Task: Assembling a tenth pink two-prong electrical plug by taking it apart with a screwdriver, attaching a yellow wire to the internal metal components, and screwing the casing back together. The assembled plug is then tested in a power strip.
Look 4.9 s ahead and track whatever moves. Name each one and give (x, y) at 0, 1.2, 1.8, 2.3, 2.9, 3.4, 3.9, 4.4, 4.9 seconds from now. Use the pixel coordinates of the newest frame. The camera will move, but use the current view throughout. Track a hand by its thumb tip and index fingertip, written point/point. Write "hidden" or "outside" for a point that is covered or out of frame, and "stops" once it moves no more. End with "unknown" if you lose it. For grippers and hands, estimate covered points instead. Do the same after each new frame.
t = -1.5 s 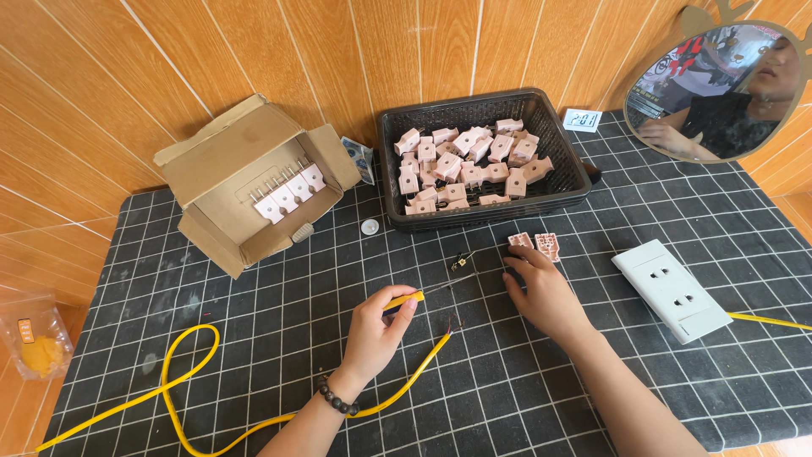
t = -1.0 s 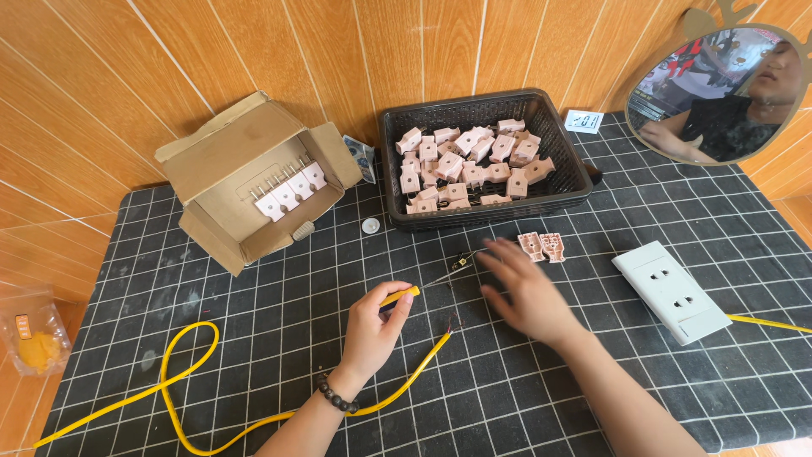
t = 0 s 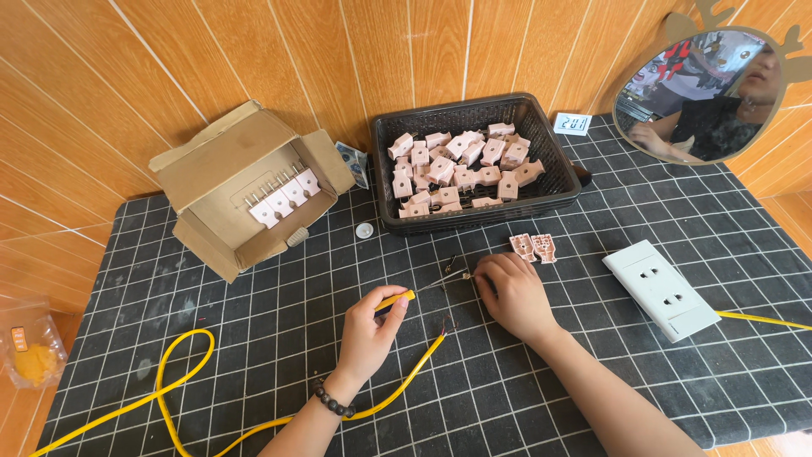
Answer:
yellow-handled screwdriver: (407, 294) (409, 298) (414, 307) (414, 308) (414, 311) (414, 306) (414, 307) (414, 311) (397, 287)
metal plug prong: (467, 275) (479, 273) (483, 284) (483, 287) (483, 287) (484, 284) (482, 284) (480, 285) (486, 277)
left hand: (404, 302)/(409, 294) (407, 311)/(408, 296) (413, 317)/(414, 303) (406, 316)/(416, 305) (412, 317)/(417, 304) (413, 316)/(419, 297) (405, 307)/(417, 305) (402, 305)/(413, 310) (392, 298)/(392, 282)
right hand: (479, 277)/(478, 276) (498, 275)/(488, 266) (491, 283)/(484, 275) (486, 291)/(480, 283) (489, 290)/(484, 281) stops

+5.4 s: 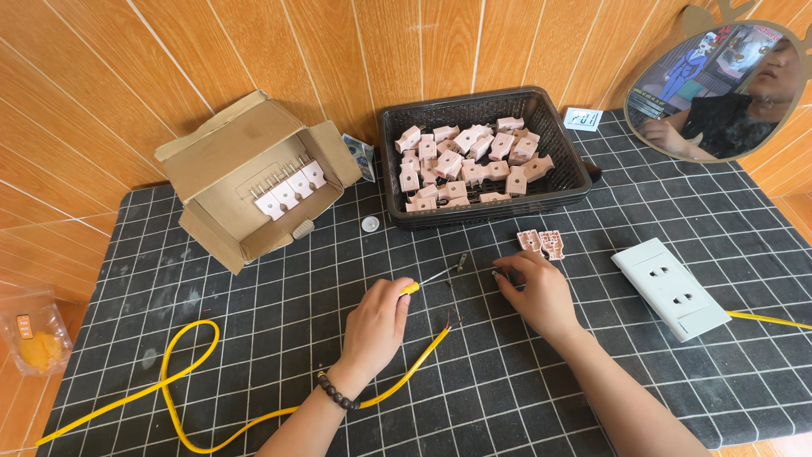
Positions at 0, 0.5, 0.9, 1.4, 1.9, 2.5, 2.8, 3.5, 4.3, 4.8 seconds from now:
yellow-handled screwdriver: (412, 288) (426, 303) (419, 300) (414, 293) (419, 300) (423, 303) (426, 301) (423, 305) (422, 304) (389, 285)
metal plug prong: (461, 263) (477, 291) (477, 288) (475, 291) (483, 280) (489, 279) (487, 280) (488, 277) (487, 277) (496, 265)
left hand: (405, 298)/(409, 284) (419, 311)/(426, 300) (413, 307)/(419, 295) (409, 301)/(412, 286) (420, 307)/(418, 295) (422, 308)/(423, 298) (414, 311)/(427, 303) (421, 314)/(428, 299) (416, 309)/(421, 294) (390, 293)/(389, 280)
right hand: (499, 277)/(494, 265) (485, 289)/(469, 276) (478, 296)/(477, 285) (478, 294)/(483, 291) (495, 275)/(482, 274) (494, 279)/(484, 277) (489, 282)/(481, 280) (491, 279)/(483, 276) (490, 281)/(482, 277) (494, 271)/(488, 269)

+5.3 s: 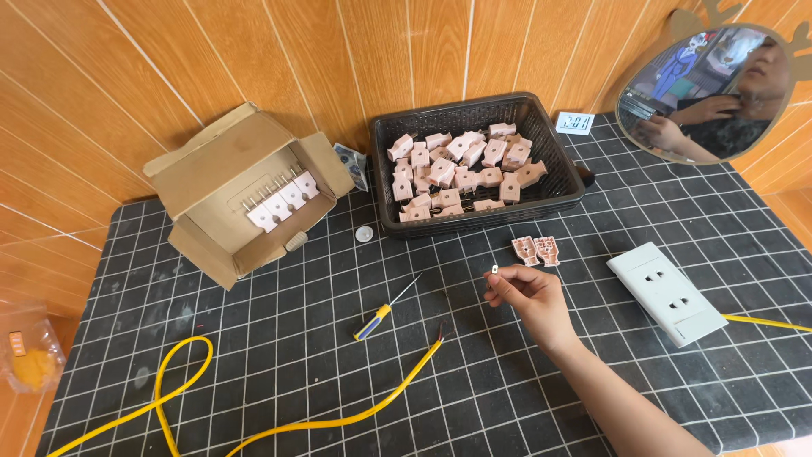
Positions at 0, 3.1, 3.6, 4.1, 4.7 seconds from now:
yellow wire with stripped end: (374, 409) (374, 409) (374, 409) (374, 409) (351, 398)

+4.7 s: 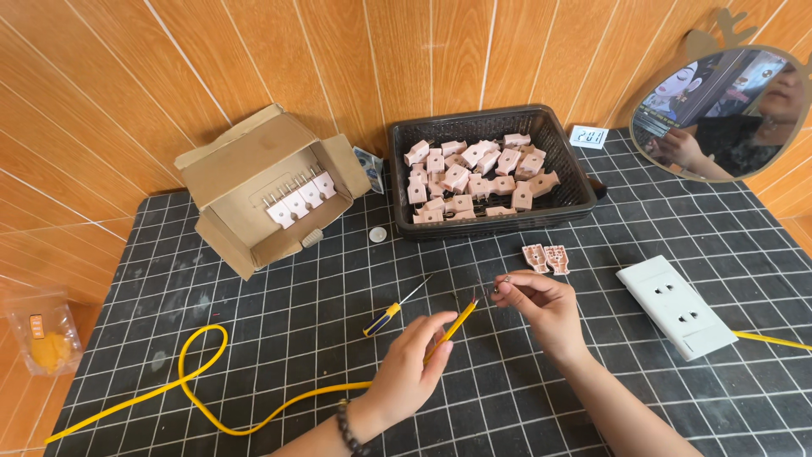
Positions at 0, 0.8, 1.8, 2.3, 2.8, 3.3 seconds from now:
yellow wire with stripped end: (368, 385) (364, 384) (368, 387) (369, 387) (359, 395) (410, 394)
metal plug prong: (497, 286) (491, 299) (484, 311) (486, 311) (490, 309) (503, 298)
left hand: (448, 347)/(456, 320) (448, 348)/(468, 344) (454, 357)/(473, 354) (457, 361)/(477, 361) (456, 360)/(463, 355) (389, 304)/(400, 293)
right hand: (502, 290)/(498, 282) (501, 299)/(495, 293) (494, 307)/(486, 303) (493, 308)/(484, 306) (497, 299)/(489, 295) (507, 288)/(499, 282)

